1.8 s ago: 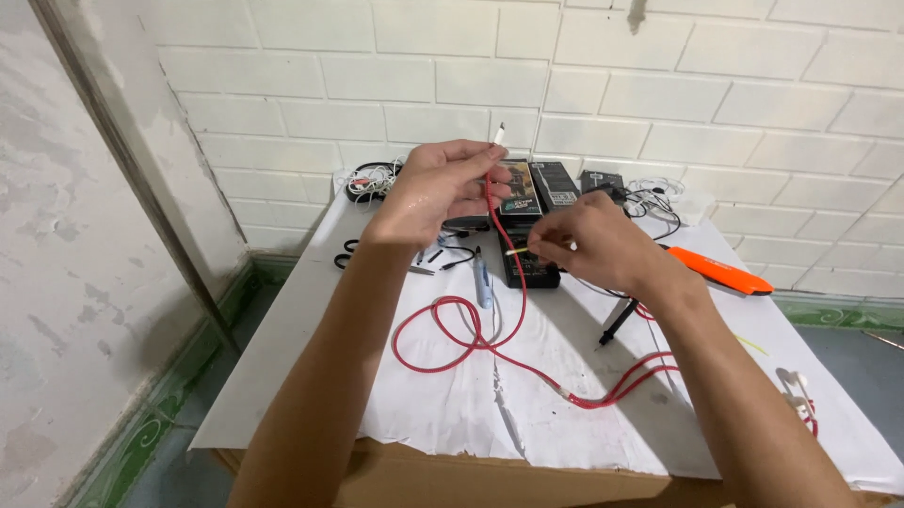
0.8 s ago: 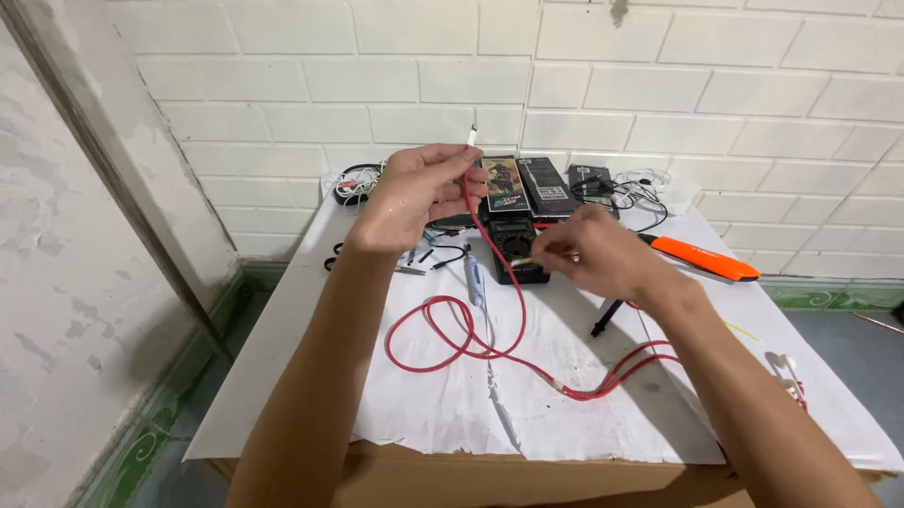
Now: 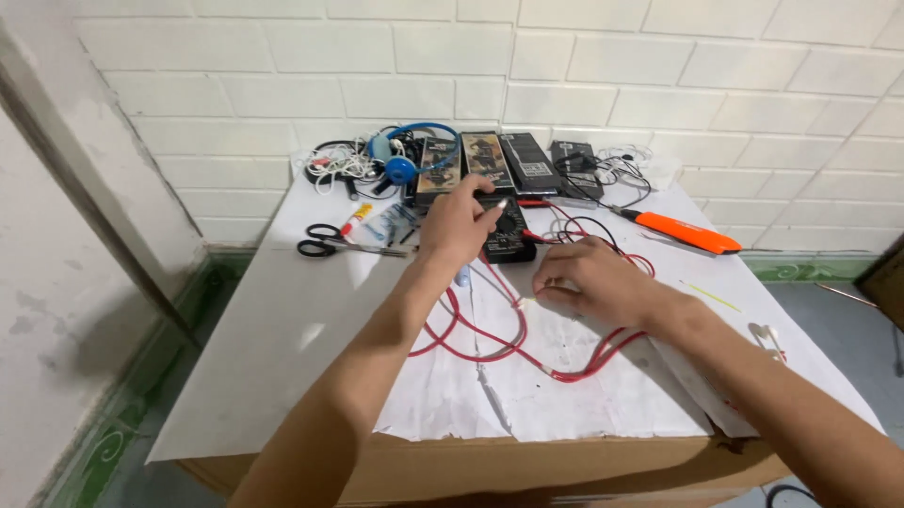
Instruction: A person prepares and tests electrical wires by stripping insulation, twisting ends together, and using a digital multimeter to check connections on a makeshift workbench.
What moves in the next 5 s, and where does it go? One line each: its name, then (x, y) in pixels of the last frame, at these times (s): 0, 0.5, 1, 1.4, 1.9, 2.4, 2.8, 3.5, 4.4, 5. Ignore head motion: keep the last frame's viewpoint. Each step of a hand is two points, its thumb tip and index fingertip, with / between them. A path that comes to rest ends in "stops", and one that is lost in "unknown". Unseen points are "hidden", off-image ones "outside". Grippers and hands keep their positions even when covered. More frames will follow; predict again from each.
red charging cable: (514, 349) (473, 338) (491, 343) (498, 340) (502, 339) (486, 341) (511, 349) (506, 346) (484, 338) (459, 318)
yellow cotton swab: (525, 299) (528, 308) (506, 305) (536, 262) (573, 239) (585, 252) (584, 262) (546, 271) (521, 287) (534, 245)
left hand: (497, 210)/(495, 196) (492, 302)/(503, 304) (532, 262)/(563, 202) (538, 241)/(501, 169) (543, 250)/(524, 223) (548, 280)/(539, 252) (565, 322)/(583, 315) (506, 206)/(548, 254) (509, 188)/(531, 230) (458, 134)/(489, 134)
right hand: (542, 298)/(542, 290) (544, 315)/(540, 309) (527, 315)/(528, 302) (545, 271)/(536, 274) (575, 245)/(566, 252) (586, 224)/(570, 234) (569, 240)/(562, 260) (565, 279)/(563, 272) (536, 292)/(536, 284) (551, 260)/(547, 253)

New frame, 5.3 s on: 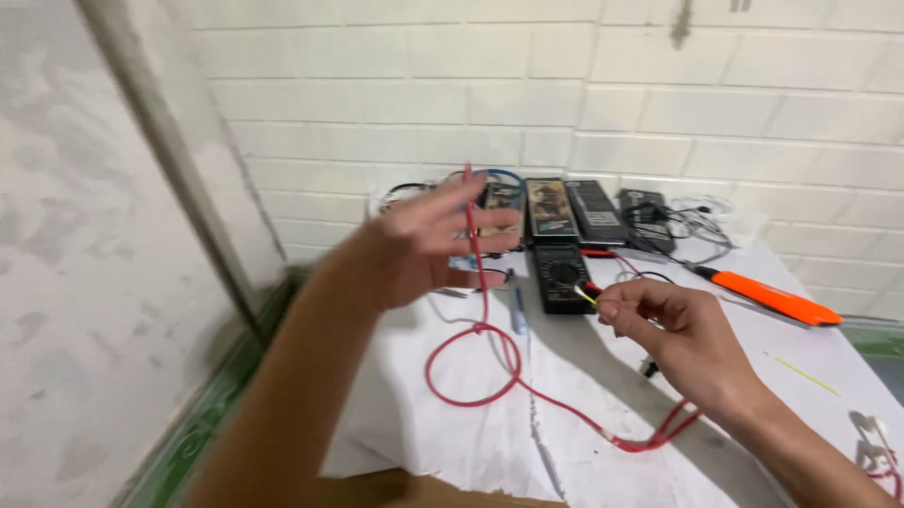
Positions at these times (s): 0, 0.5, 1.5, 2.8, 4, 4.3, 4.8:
red charging cable: (517, 380) (507, 402) (520, 398) stops
yellow cotton swab: (588, 296) (497, 279) (516, 230) (532, 285) (529, 306) (520, 317) (544, 257)
left hand: (447, 205)/(485, 179) (397, 230)/(422, 249) (461, 144)/(490, 182) (444, 129)/(480, 158) (426, 129)/(458, 159) (429, 129)/(462, 154) (431, 126)/(463, 152)
right hand: (601, 315)/(589, 313) (510, 285)/(498, 293) (536, 228)/(535, 221) (555, 282)/(554, 273) (541, 302)/(548, 299) (539, 311)/(541, 306) (558, 286)/(556, 277)

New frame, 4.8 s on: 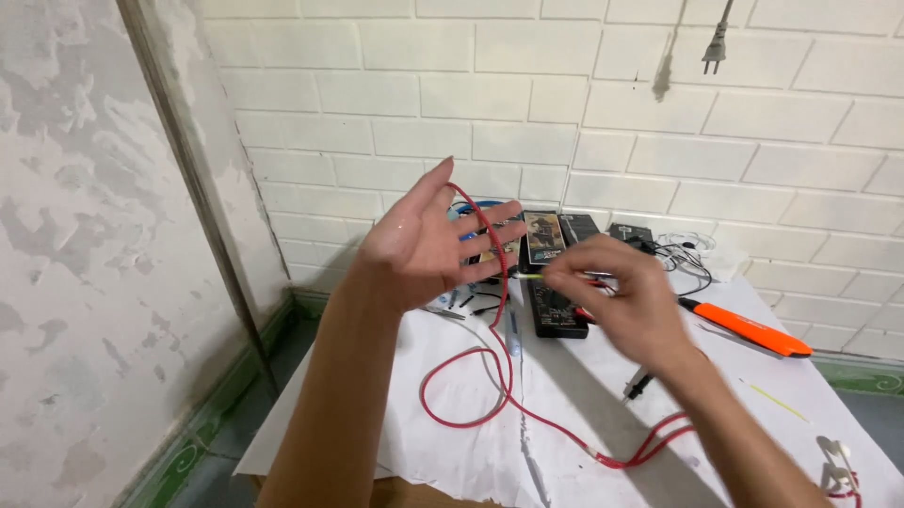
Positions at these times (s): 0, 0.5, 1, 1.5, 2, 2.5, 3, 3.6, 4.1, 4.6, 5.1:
yellow cotton swab: (533, 275) (519, 307) (498, 338) (498, 330) (518, 307) (512, 324) (510, 300) (516, 338) (503, 332) (497, 321) (502, 331)
left hand: (440, 158)/(465, 179) (434, 158)/(453, 183) (444, 167)/(463, 188) (452, 180)/(460, 201) (458, 179)/(464, 203) (463, 181)/(465, 204) (463, 182)/(472, 200) stops
right hand: (544, 301)/(543, 293) (530, 316)/(529, 312) (517, 330)/(515, 325) (506, 330)/(511, 326) (536, 315)/(536, 313) (533, 316)/(530, 307) (538, 298)/(533, 287) (530, 333)/(535, 327) (519, 334)/(522, 336) (511, 324)/(514, 322) (513, 336)/(516, 327)

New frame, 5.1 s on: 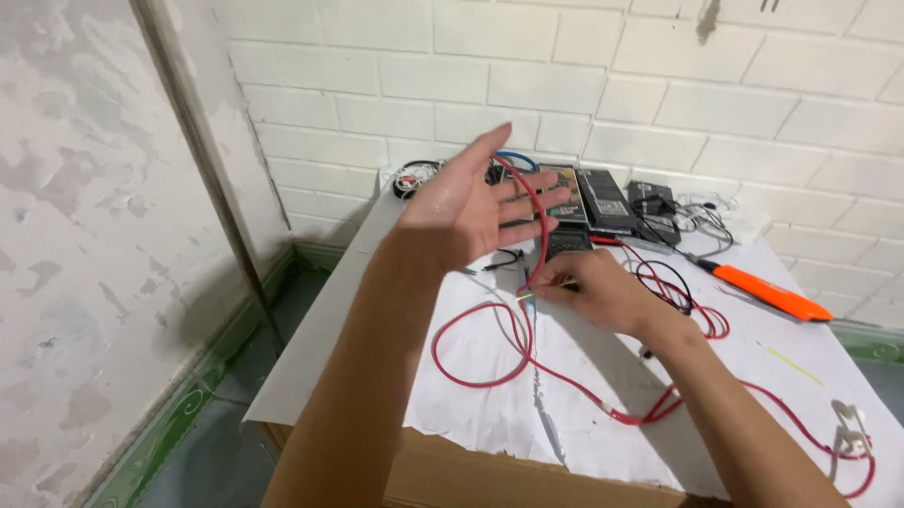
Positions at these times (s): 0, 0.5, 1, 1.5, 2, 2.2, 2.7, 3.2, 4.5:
red charging cable: (528, 358) (538, 358) (537, 364) (536, 364) (535, 318) (522, 305) (523, 315) (523, 330) (538, 336)
yellow cotton swab: (527, 295) (539, 333) (548, 351) hidden hidden hidden (524, 323) (530, 342) (542, 352)
left hand: (503, 125)/(506, 148) (495, 130)/(505, 135) (487, 126)/(507, 139) (474, 125)/(486, 124) (429, 191)/(401, 198) (390, 273)/(402, 275) (507, 304)/(499, 294) (480, 310)/(503, 301) (516, 373)/(501, 376)
right hand: (539, 300)/(542, 292) (559, 336)/(558, 335) (568, 358)/(565, 358) (588, 370)/(584, 373) (585, 348)/(584, 352) (584, 336)/(589, 344) (537, 322)/(542, 325) (546, 339)/(557, 348) (555, 358)/(561, 357)

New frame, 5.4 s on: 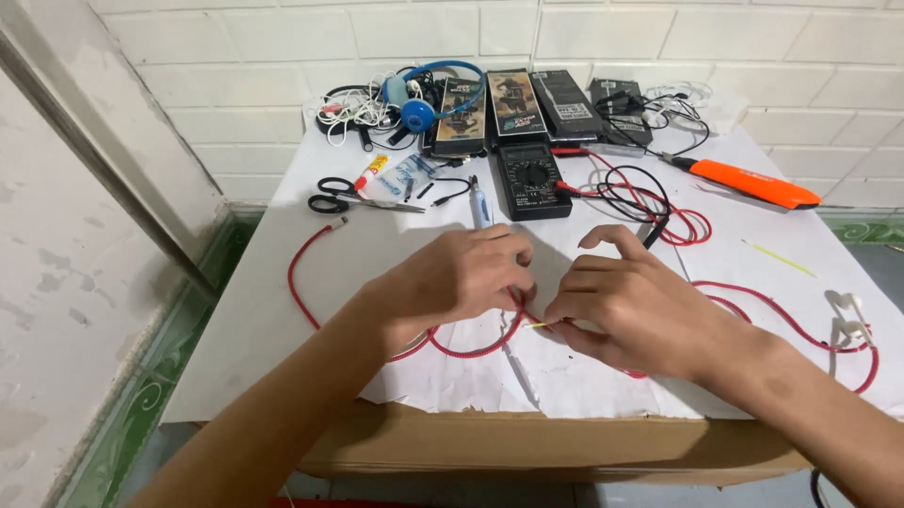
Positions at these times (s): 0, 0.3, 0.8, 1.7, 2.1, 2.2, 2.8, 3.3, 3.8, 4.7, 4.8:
red charging cable: (518, 308) (506, 303) (496, 295) (505, 292) (524, 310) (527, 312) (531, 286) (507, 284) (501, 283) (425, 328) (426, 330)
yellow cotton swab: (538, 325) (528, 312) (503, 318) (521, 319) (530, 331) (530, 331) (544, 309) (533, 305) (505, 333) (429, 302) (437, 295)
left hand: (521, 297)/(524, 291) (493, 302)/(508, 278) (460, 271)/(444, 268) (490, 282)/(471, 281) (505, 306)/(515, 296) (515, 314)/(518, 304) (517, 276)/(505, 277) (484, 273)/(489, 258) (504, 448)/(465, 337) (497, 441)/(451, 333) (498, 442)/(450, 334)
right hand: (557, 325)/(565, 321) (548, 318)/(555, 313) (531, 316)/(534, 318) (547, 314)/(552, 317) (553, 331)/(570, 334) (554, 333)/(573, 332) (565, 321)/(569, 313) (555, 314)/(560, 311) (532, 343)/(525, 338) (450, 306)/(445, 301) (453, 303)/(450, 299)

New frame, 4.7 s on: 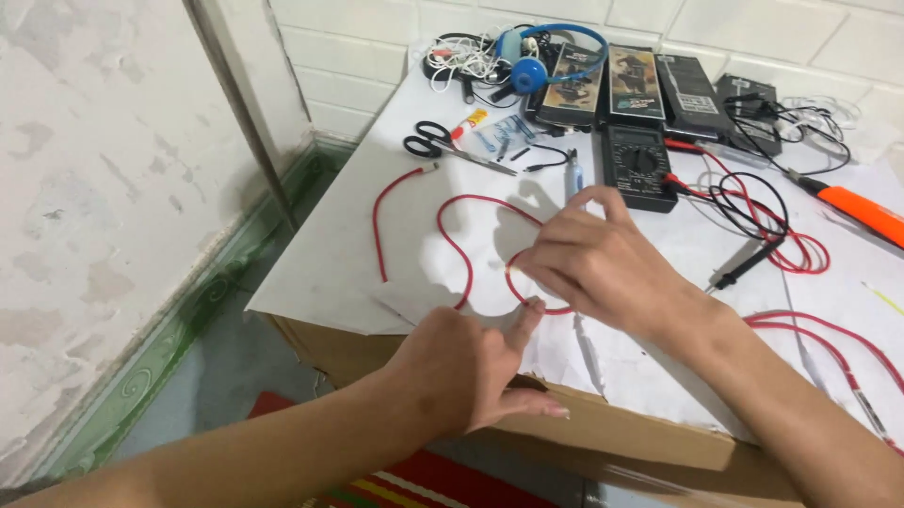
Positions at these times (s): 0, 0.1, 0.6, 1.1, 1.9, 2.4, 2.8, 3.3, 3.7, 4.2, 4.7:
red charging cable: (514, 285) (516, 288) (552, 248) (557, 236) (595, 269) (597, 269) (592, 266) (598, 257) (645, 269) (648, 286) (651, 286)
yellow cotton swab: (511, 264) (519, 258) (565, 258) (542, 257) (646, 249) (616, 243) (605, 262) (663, 288) (662, 281) (668, 284) (702, 324)
left hand: (560, 410)/(526, 299) (562, 411)/(525, 300) (563, 403)/(524, 294) (550, 311)/(523, 257) (571, 303)/(515, 272) (578, 317)/(579, 261) (580, 266)/(569, 263) (607, 236)/(563, 249) (623, 261)/(613, 267) (622, 265)/(626, 282) (633, 262)/(631, 280)
right hand: (533, 272)/(527, 266) (535, 270)/(531, 266) (584, 269)/(584, 264) (559, 274)/(556, 268) (670, 269)/(667, 257) (632, 255)/(622, 251) (621, 264)/(602, 260) (683, 287)/(666, 281) (683, 282)/(668, 276) (695, 292)/(688, 290) (722, 334)/(713, 328)

